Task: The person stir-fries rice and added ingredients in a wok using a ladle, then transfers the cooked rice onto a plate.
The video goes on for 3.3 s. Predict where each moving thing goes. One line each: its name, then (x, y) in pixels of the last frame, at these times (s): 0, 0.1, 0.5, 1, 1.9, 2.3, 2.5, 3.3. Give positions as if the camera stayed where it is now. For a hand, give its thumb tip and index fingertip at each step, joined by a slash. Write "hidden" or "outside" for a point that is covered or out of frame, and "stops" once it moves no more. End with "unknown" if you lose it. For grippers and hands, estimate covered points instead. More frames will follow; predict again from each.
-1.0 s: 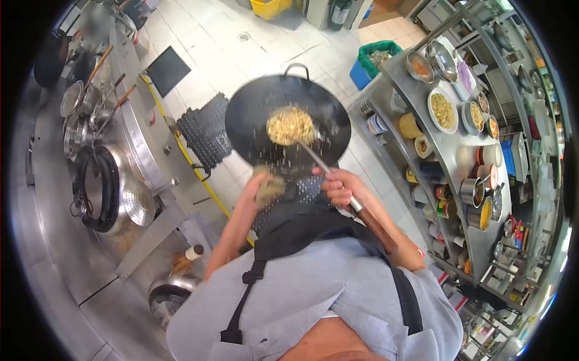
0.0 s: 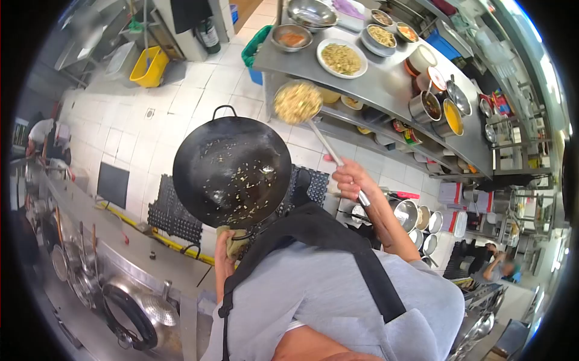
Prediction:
black wok: (232, 171) (233, 160) (238, 117) (253, 79) (333, 39) (347, 37) (344, 35) (352, 34)
long metal ladle: (321, 138) (348, 107) (353, 72) (376, 89) (379, 66) (374, 83) (376, 88) (360, 52)
olive green cloth: (235, 244) (236, 233) (242, 202) (251, 162) (297, 84) (315, 82) (315, 81) (323, 79)
portion of fried rice: (297, 103) (333, 67) (402, 51) stops
left hand: (231, 233)/(237, 229) (231, 224)/(237, 221) (237, 187)/(242, 182) (247, 146)/(249, 140) (304, 76)/(309, 76) (320, 75)/(323, 72) (320, 73)/(322, 71) (326, 71)/(328, 69)
right hand: (339, 167)/(328, 158) (354, 139)/(347, 130) (355, 95)/(360, 81) (377, 119)/(383, 102) (386, 99)/(391, 84) (391, 115)/(392, 97) (393, 122)/(393, 103) (386, 91)/(385, 72)

